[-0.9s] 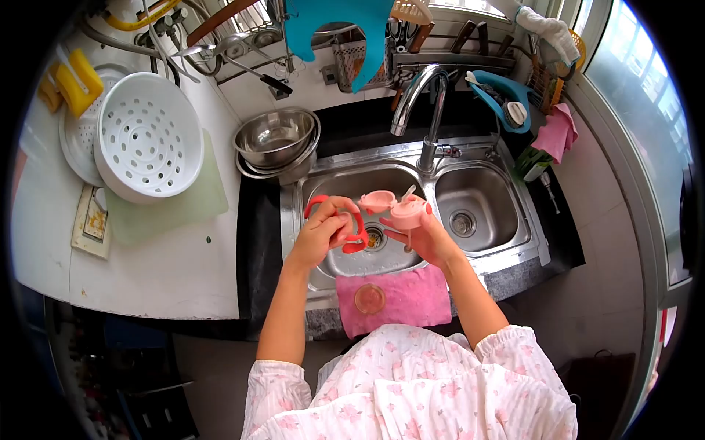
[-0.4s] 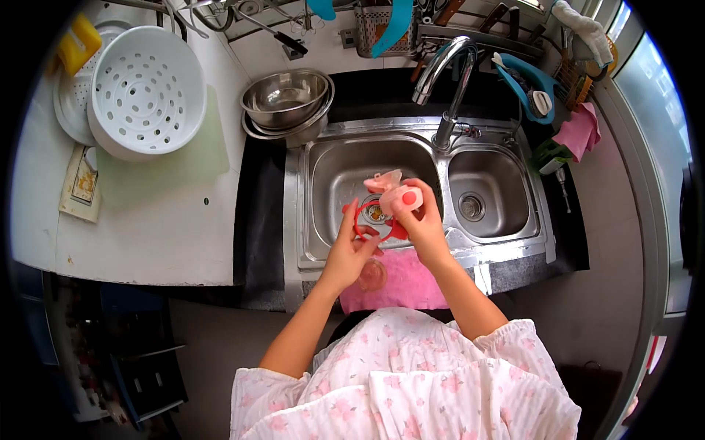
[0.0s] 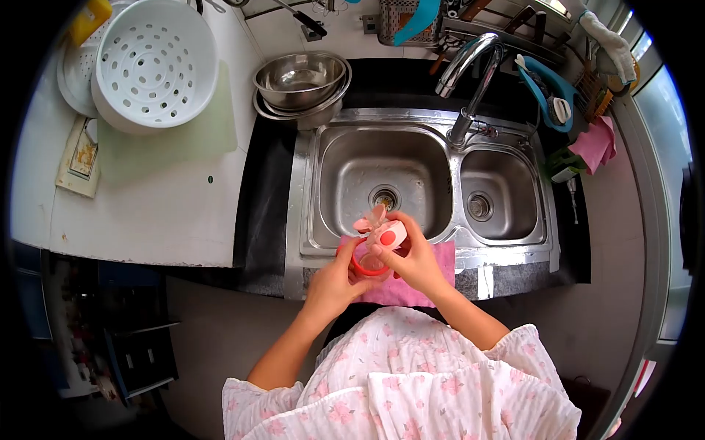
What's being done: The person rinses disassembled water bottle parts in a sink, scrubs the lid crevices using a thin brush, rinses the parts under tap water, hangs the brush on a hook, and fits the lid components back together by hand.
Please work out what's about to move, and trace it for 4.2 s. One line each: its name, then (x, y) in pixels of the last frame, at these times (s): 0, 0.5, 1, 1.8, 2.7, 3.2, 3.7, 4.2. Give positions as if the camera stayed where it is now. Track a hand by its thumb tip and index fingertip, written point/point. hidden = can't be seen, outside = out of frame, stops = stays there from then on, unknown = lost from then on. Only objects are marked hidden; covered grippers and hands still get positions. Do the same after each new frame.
red bottle handle ring: (369, 262) (374, 271) (379, 269) (404, 200) (364, 165) (361, 178) (340, 180) (334, 147)
pink flip lid with straw: (383, 231) (382, 237) (407, 222) (434, 177) (443, 159) (442, 172) (433, 177) (448, 178)
clear bottle body: (370, 261) (370, 261) (379, 267) (423, 202) (382, 163) (357, 172) (326, 177) (338, 152)
left hand: (380, 280)/(358, 240) (382, 288)/(354, 259) (389, 282)/(373, 247) (420, 219)/(396, 173) (344, 159)/(369, 154) (340, 177)/(370, 170) (332, 173)/(353, 166) (309, 136)/(342, 126)
right hand: (376, 251)/(389, 215) (376, 246)/(385, 225) (403, 224)/(411, 211) (464, 182)/(438, 173) (460, 157)/(447, 159) (460, 170)/(452, 172) (451, 177)/(444, 179) (467, 177)/(458, 179)

